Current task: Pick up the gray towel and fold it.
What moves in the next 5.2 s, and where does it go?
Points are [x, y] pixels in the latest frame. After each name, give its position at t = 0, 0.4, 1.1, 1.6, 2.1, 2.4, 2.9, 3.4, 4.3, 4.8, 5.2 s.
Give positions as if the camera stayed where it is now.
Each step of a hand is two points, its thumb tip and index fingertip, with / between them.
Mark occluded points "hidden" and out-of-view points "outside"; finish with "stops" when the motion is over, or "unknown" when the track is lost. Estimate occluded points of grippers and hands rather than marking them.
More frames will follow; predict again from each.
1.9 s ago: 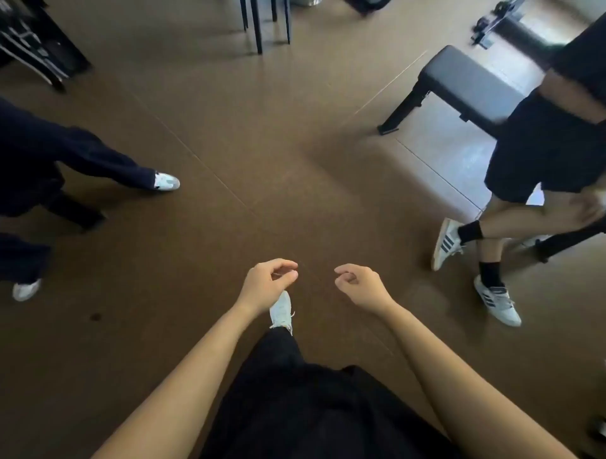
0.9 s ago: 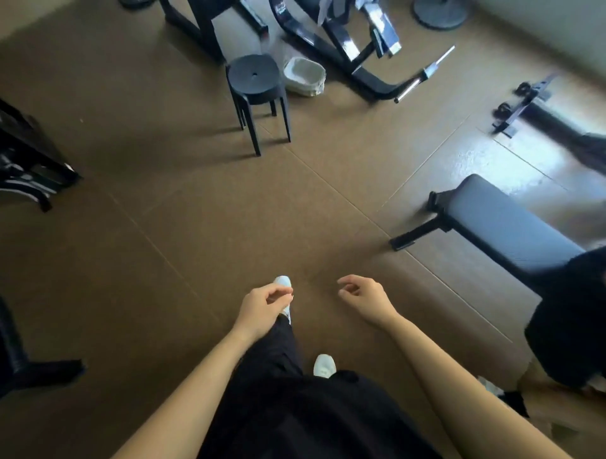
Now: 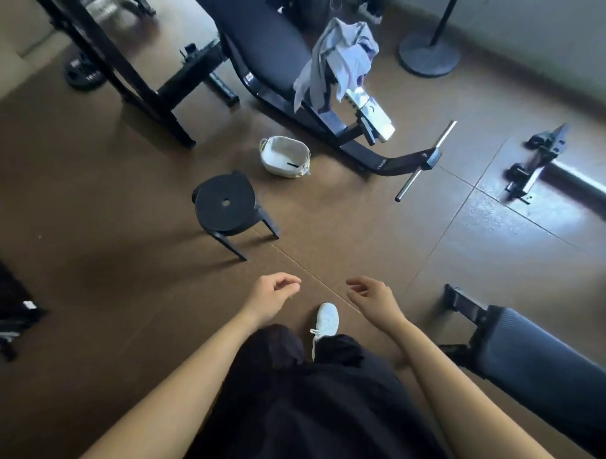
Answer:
gray towel: [331, 47] [331, 47] [331, 47] [340, 46] [338, 30] [319, 11] outside [236, 49] [239, 109] [260, 112] [267, 105]
left hand: [294, 286]/[299, 284] [299, 167]/[301, 168] [320, 15]/[323, 15] [338, 14]/[335, 22] [333, 12]/[328, 15] outside outside [211, 43]/[207, 42] [240, 85]/[241, 86] [255, 109]/[254, 113] [251, 101]/[252, 101]
right hand: [349, 294]/[347, 288] [346, 169]/[344, 170] [351, 21]/[350, 24] [361, 26]/[363, 29] [358, 11]/[361, 4] outside outside [256, 35]/[258, 35] [240, 90]/[241, 91] [271, 68]/[270, 70] [289, 88]/[287, 89]

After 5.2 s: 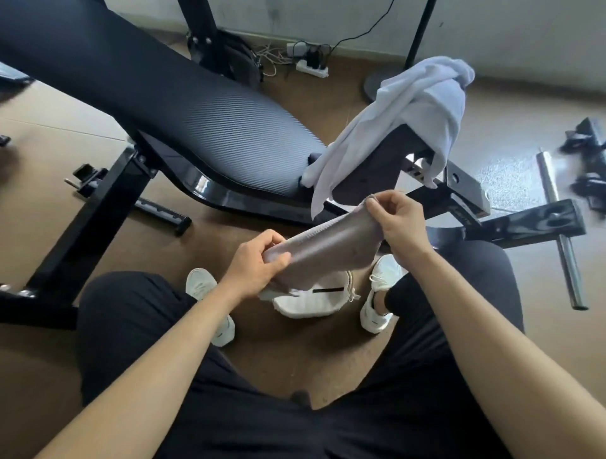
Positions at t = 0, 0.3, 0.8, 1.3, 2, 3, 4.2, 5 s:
gray towel: [324, 249] [317, 252] [288, 270] [292, 287] [309, 243] [295, 268] [294, 284] [275, 271]
left hand: [289, 257]/[285, 254] [242, 261]/[247, 252] [269, 245]/[272, 247] [264, 261]/[266, 256] [245, 265]/[251, 258] [266, 278]/[269, 255] [277, 260]/[284, 244] [260, 253]/[263, 247]
right hand: [367, 201]/[366, 204] [368, 198]/[367, 204] [328, 228]/[331, 215] [298, 248]/[302, 249] [376, 196]/[378, 195] [313, 243]/[309, 246] [291, 253]/[291, 250] [291, 270]/[292, 266]

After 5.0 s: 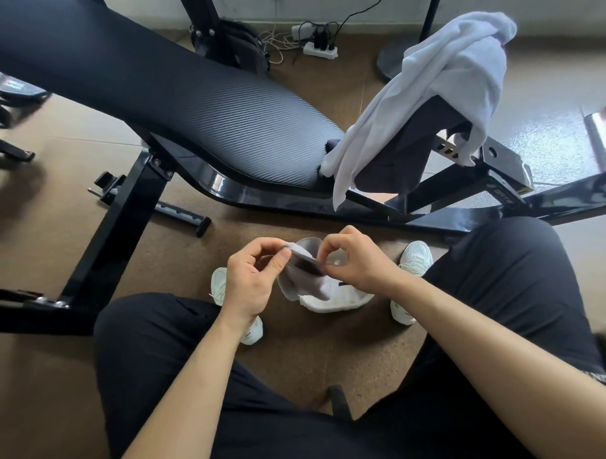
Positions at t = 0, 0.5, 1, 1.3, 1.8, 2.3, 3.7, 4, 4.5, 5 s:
gray towel: [303, 271] [293, 285] [298, 260] [313, 254] [319, 237] [317, 246] [301, 271] [302, 255] [321, 259] [324, 272]
left hand: [286, 253]/[289, 246] [237, 245]/[241, 241] [222, 245]/[226, 240] [235, 248]/[239, 244] [256, 247]/[250, 234] [247, 237]/[251, 238] [269, 249]/[273, 240] [263, 242]/[269, 230] [276, 258]/[276, 255] [316, 244]/[314, 239]
right hand: [319, 268]/[320, 264] [359, 285]/[359, 284] [377, 239]/[369, 239] [388, 216]/[385, 214] [384, 191]/[382, 189] [368, 206]/[373, 214] [334, 247]/[334, 242] [342, 229]/[332, 227] [332, 229]/[330, 217] [327, 242]/[320, 229]

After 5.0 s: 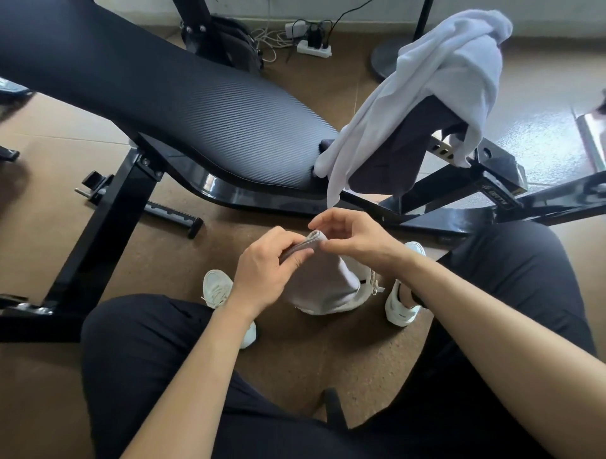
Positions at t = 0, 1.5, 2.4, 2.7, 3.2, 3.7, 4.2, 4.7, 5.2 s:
gray towel: [317, 277] [277, 256] [301, 262] [303, 266] [290, 255] [294, 263] [299, 254] [294, 251] [299, 248]
left hand: [308, 249]/[306, 243] [187, 241]/[196, 250] [260, 254]/[255, 245] [293, 256]/[290, 244] [272, 249]/[269, 237] [251, 244]/[245, 228] [290, 268]/[277, 231] [285, 268]/[268, 225] [294, 277]/[271, 222]
right hand: [320, 246]/[312, 232] [349, 224]/[356, 217] [337, 230]/[335, 226] [310, 244]/[308, 235] [320, 249]/[317, 219] [316, 236]/[312, 231] [323, 229]/[328, 207] [327, 273]/[311, 236] [329, 254]/[316, 222]

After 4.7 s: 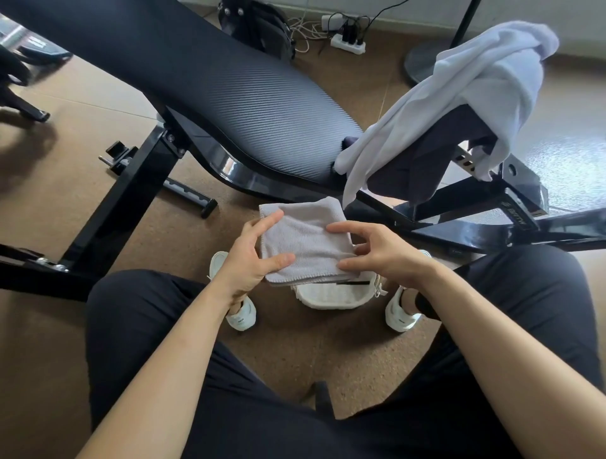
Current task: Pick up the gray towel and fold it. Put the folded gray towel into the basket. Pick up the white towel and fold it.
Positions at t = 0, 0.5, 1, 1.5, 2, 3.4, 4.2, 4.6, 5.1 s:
gray towel: [308, 241] [313, 239] [309, 245] [315, 249] [326, 264] [310, 277] [315, 277] stops
white towel: [454, 83] [454, 83] [454, 83] [454, 83] [454, 83] [454, 83] [454, 83] [471, 74] [442, 80]
left hand: [296, 256]/[284, 213] [304, 267]/[288, 211] [314, 262]/[299, 215] [316, 260]/[305, 224] [309, 266]/[302, 254] [289, 267]/[291, 264] [338, 194]/[343, 188] [421, 121]/[404, 99] [386, 72]/[392, 88]
right hand: [337, 267]/[325, 229] [341, 249]/[332, 216] [321, 264]/[321, 221] [314, 272]/[311, 225] [325, 278]/[322, 243] [308, 290]/[300, 267] [381, 166]/[384, 164] [481, 103]/[509, 84] [493, 105]/[517, 72]

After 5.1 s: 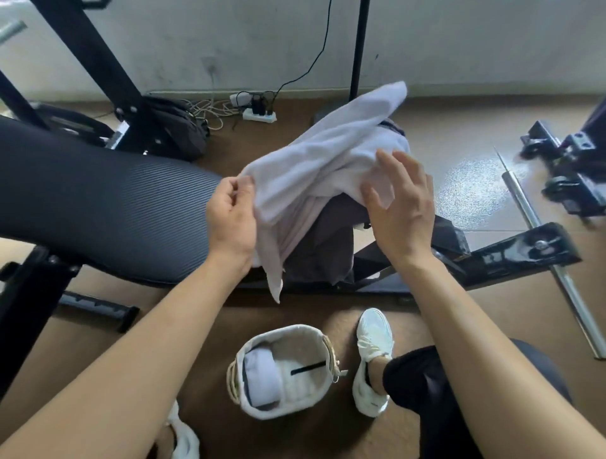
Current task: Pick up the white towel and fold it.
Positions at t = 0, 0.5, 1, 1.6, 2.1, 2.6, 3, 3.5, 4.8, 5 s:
white towel: [317, 166] [198, 391] outside [226, 400] [205, 445] outside [207, 425] [213, 411] outside outside
left hand: [245, 177]/[255, 193] [226, 317]/[233, 307] [207, 428]/[213, 437] [178, 404]/[161, 434] [141, 405]/[141, 414] [205, 424]/[210, 414] [173, 414]/[173, 423] [142, 387]/[147, 391] [197, 408]/[208, 391] [184, 389]/[194, 390]
right hand: [367, 188]/[379, 154] [269, 286]/[265, 253] [252, 440]/[272, 432] [293, 312]/[307, 307] [301, 344]/[298, 342] [215, 424]/[209, 412] [271, 339]/[276, 340] [294, 323]/[293, 322] [201, 407]/[219, 401] [215, 407]/[223, 402]

